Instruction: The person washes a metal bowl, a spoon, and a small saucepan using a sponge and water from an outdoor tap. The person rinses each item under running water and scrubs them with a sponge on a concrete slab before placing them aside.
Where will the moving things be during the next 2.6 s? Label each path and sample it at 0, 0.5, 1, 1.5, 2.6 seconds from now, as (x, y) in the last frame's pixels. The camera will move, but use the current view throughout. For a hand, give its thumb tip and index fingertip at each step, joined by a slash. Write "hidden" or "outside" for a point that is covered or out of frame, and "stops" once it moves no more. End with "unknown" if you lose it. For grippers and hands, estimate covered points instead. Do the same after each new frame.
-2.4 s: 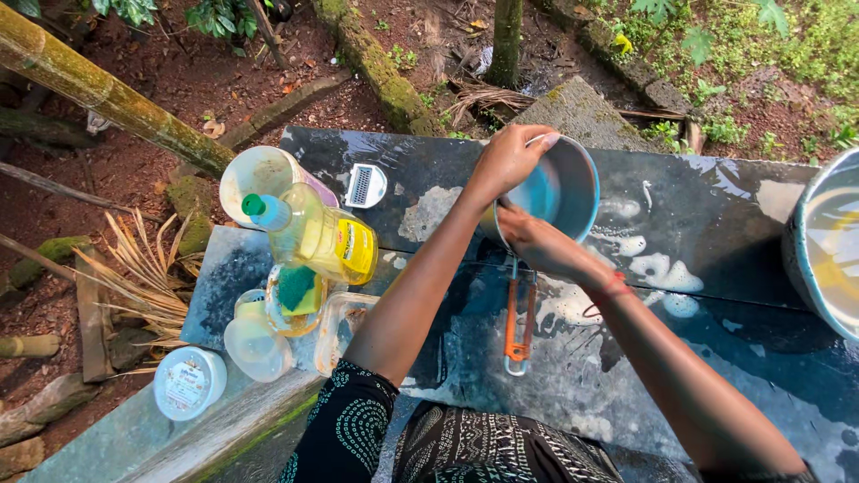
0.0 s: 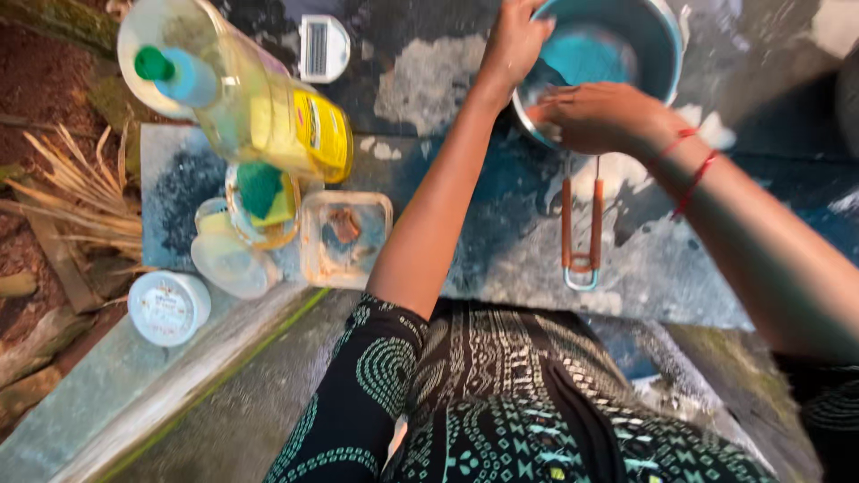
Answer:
steel saucepan with orange handle: (599, 70) (595, 67) (596, 63) (592, 69) (604, 49)
dark green scouring pad: (548, 97) (586, 53) hidden hidden hidden
left hand: (552, 16)/outside (552, 18)/outside (556, 13)/outside (560, 11)/outside outside
right hand: (573, 126)/(557, 119) (584, 96)/(577, 88) (571, 116)/(569, 118) (558, 104)/(548, 95) (555, 82)/(579, 56)

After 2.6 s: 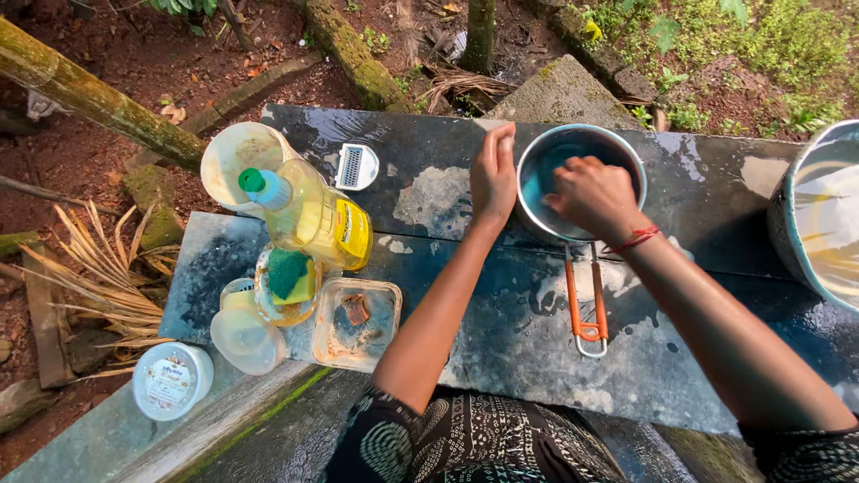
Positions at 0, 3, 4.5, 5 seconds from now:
left hand: (508, 135)/(512, 124) (660, 96)/(633, 98) (612, 92)/(590, 131) (585, 87)/(571, 127)
right hand: (544, 203)/(562, 186) (565, 213)/(568, 199) (519, 223)/(525, 230) (521, 224)/(517, 209)

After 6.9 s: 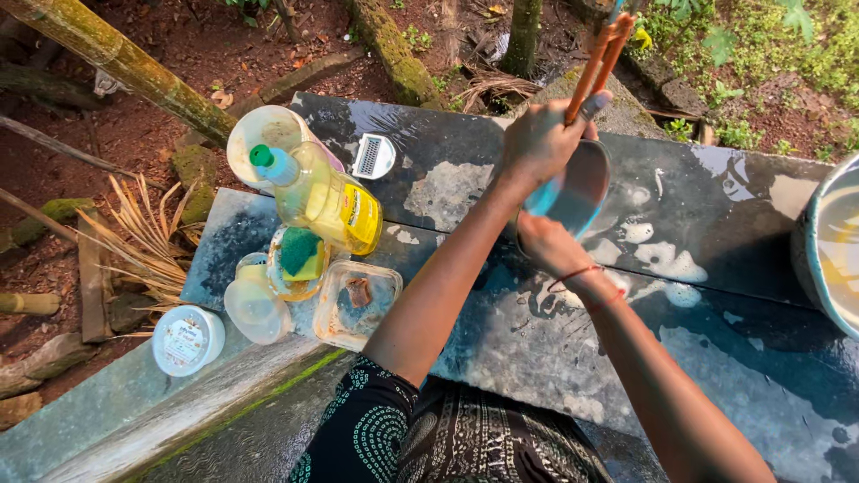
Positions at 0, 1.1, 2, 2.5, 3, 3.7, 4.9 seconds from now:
steel saucepan with orange handle: (565, 188) (554, 197) (571, 204) (616, 197) (628, 185) (630, 182) (647, 221)
dark green scouring pad: hidden hidden (683, 274) (706, 257) hidden hidden (691, 146)
left hand: (600, 101)/(583, 137) (594, 105)/(578, 126) (463, 219)/(466, 171) (512, 239)/(507, 234) (557, 262)/(552, 252) (569, 256)/(558, 255) (530, 305)/(538, 291)
right hand: (520, 209)/(518, 221) (535, 212)/(525, 213) (751, 253)/(698, 220) (733, 250)/(756, 195) (620, 185)/(646, 146) (642, 114)/(651, 109) (712, 129)/(675, 128)

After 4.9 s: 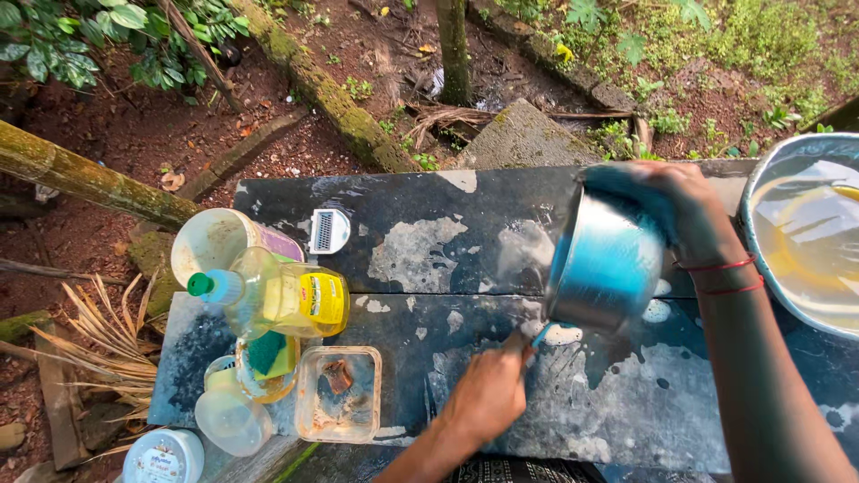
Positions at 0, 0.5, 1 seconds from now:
steel saucepan with orange handle: (607, 258) (593, 203) (541, 224)
dark green scouring pad: (627, 188) (569, 306) (571, 254)
left hand: (514, 365)/(519, 348) (506, 328)/(510, 299) (521, 324)/(525, 336)
right hand: (642, 172)/(609, 172) (590, 226)/(544, 224) (575, 271)/(578, 225)

